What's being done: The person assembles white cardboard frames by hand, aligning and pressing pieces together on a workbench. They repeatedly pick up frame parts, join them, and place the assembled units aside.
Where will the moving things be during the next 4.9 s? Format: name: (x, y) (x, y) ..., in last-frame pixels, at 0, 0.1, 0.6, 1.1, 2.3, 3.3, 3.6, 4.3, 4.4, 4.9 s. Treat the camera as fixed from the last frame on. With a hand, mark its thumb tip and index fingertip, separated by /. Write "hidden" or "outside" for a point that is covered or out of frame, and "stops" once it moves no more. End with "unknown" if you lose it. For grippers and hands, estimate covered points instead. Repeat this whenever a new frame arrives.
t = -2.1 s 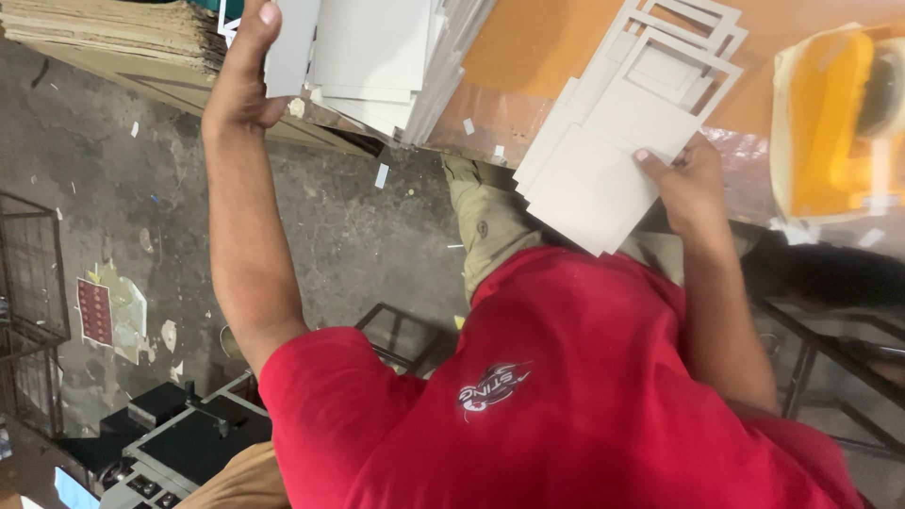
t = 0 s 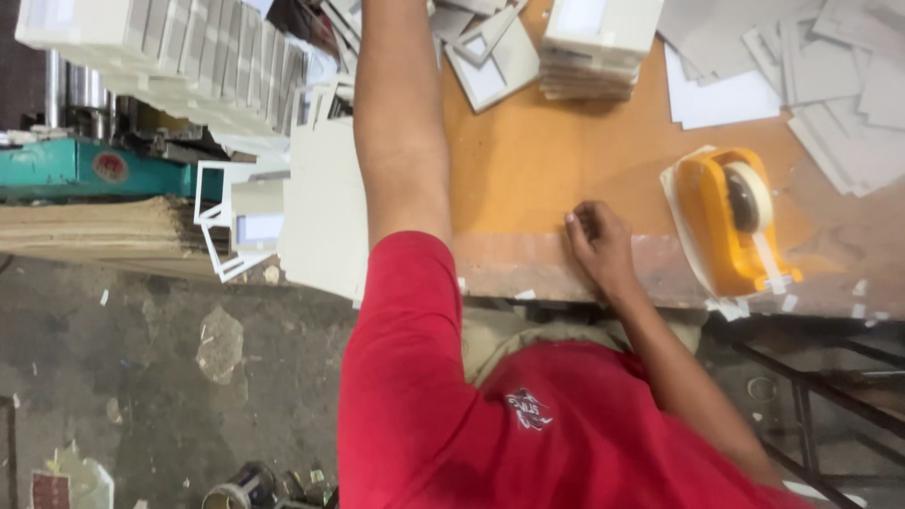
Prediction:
white cardboard blank with window: hidden hidden hidden hidden hidden (379, 251) (529, 236) (584, 245) (587, 243) (604, 267)
right hand: (570, 216)/(577, 215) (572, 216)/(579, 216) (572, 215)/(581, 215) (571, 217)/(575, 215) (575, 224)/(579, 220) (556, 259)/(556, 245) (534, 271)/(538, 238) (612, 254)/(621, 231) (618, 250)/(625, 227) (625, 263)/(624, 245)

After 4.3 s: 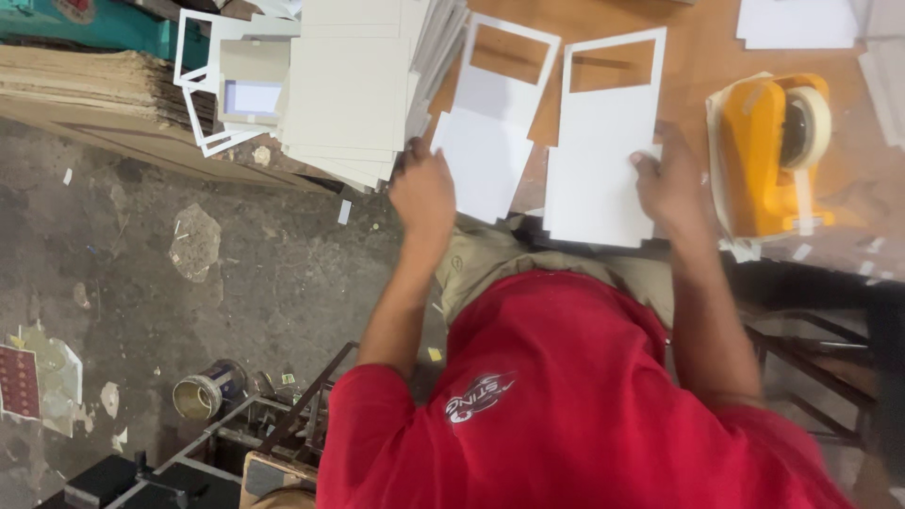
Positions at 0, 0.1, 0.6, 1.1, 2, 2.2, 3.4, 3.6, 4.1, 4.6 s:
white cardboard blank with window: (605, 141) (610, 139) (629, 160) (617, 163) (576, 165) (576, 170) (574, 172) stops
left hand: (444, 153)/(427, 145) (475, 158)/(459, 141) (583, 143)/(602, 132) (573, 157)/(596, 116) (566, 135)/(574, 123) (564, 134)/(574, 120) (562, 134)/(570, 124) stops
right hand: (635, 154)/(650, 127) (643, 148)/(657, 122) (653, 158)/(655, 137) (657, 167)/(649, 134) (651, 162)/(655, 158) (682, 177)/(688, 164) (855, 256)/(868, 247) (853, 241)/(868, 233) (801, 214)/(809, 217) (803, 248)/(809, 253)

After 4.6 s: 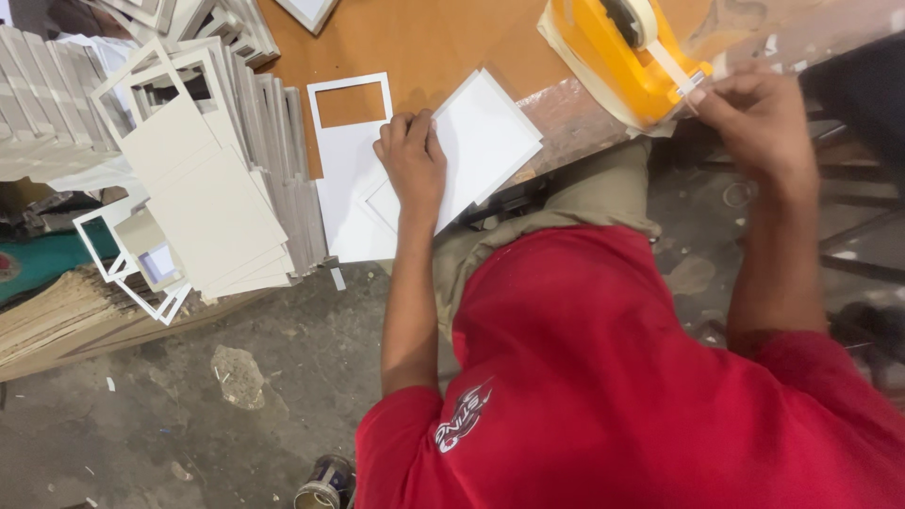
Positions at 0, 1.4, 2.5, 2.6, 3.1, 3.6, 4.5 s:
white cardboard blank with window: (461, 153) (452, 169) (471, 167) (470, 168) (474, 167) (458, 171) (453, 170)
left hand: (432, 125)/(432, 113) (457, 168)/(452, 171) (463, 177)/(457, 181) (464, 178)/(458, 182) (468, 176)/(462, 185) (446, 181)/(441, 180) (438, 94)/(437, 89)
right hand: (717, 99)/(725, 101) (563, 114)/(553, 53) (531, 155)/(497, 66) (531, 157)/(490, 69) (538, 155)/(506, 67) (529, 99)/(535, 51) (467, 91)/(461, 30)

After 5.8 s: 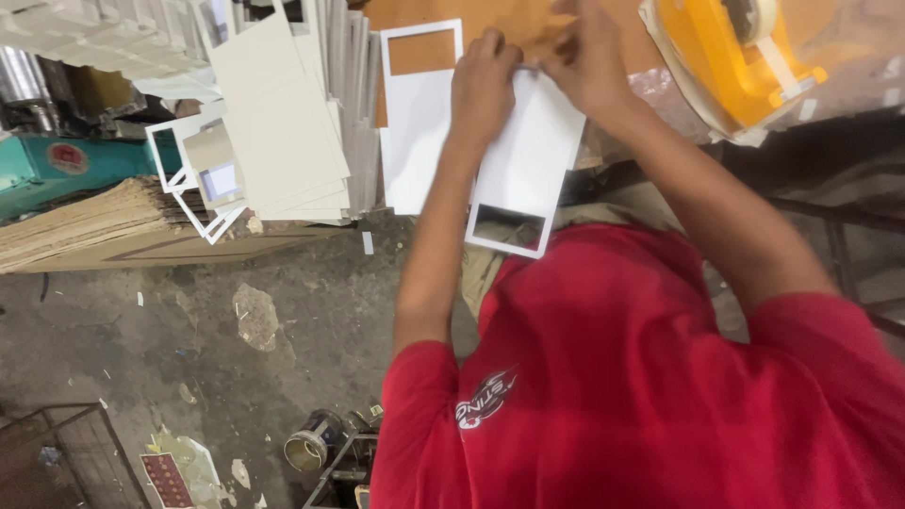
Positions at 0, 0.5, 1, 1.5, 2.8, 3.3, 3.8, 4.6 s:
white cardboard blank with window: (526, 158) (536, 149) (561, 171) (563, 182) (547, 142) (574, 152) stops
left hand: (505, 72)/(517, 57) (519, 99)/(522, 79) (534, 157)/(525, 167) (534, 175)/(523, 192) (469, 109)/(477, 96) (526, 79)/(521, 58) (530, 61)/(529, 58) (528, 63)/(528, 53)
right hand: (544, 53)/(559, 6) (646, 70)/(621, 80) (631, 160)/(617, 161) (627, 185)/(613, 182) (598, 95)/(602, 73) (560, 79)/(559, 65) (558, 79)/(558, 68) (560, 81)/(554, 71)

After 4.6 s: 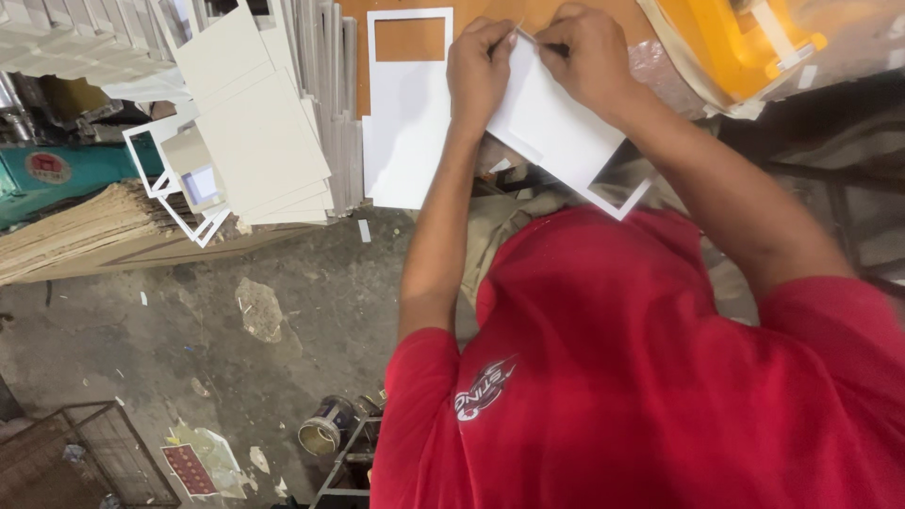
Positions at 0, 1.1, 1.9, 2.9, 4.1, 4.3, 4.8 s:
white cardboard blank with window: (560, 124) (556, 129) (571, 136) (572, 129) (573, 135) (580, 130) (551, 69)
left hand: (511, 35)/(510, 24) (504, 58)/(510, 48) (500, 66)/(510, 54) (498, 64)/(508, 54) (505, 69)/(516, 50) (555, 87)/(567, 64) (488, 84)/(486, 47)
right hand: (546, 53)/(538, 42) (586, 74)/(591, 49) (830, 54)/(826, 65) (806, 70)/(818, 60) outside (837, 131)/outside (627, 145)/(745, 65)

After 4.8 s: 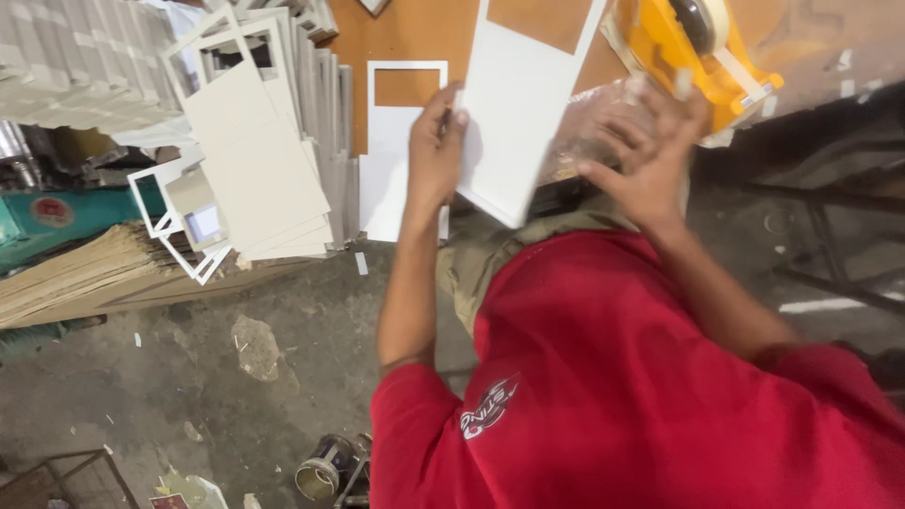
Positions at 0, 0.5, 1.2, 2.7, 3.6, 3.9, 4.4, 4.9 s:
white cardboard blank with window: (520, 99) (526, 106) (540, 152) (523, 190) (525, 188) (526, 188) (532, 156) (530, 138)
left hand: (464, 113)/(460, 80) (494, 122)/(490, 98) (496, 138)/(490, 117) (507, 167)/(510, 146) (509, 168)/(514, 149) (512, 169)/(515, 149) (482, 149)/(485, 130) (485, 129)/(480, 125)
right hand: (594, 166)/(693, 94) (556, 110)/(638, 43) (570, 111)/(648, 51) (591, 141)/(641, 44) (550, 151)/(559, 52) (545, 153)/(559, 50) (582, 106)/(615, 30) (557, 159)/(562, 111)

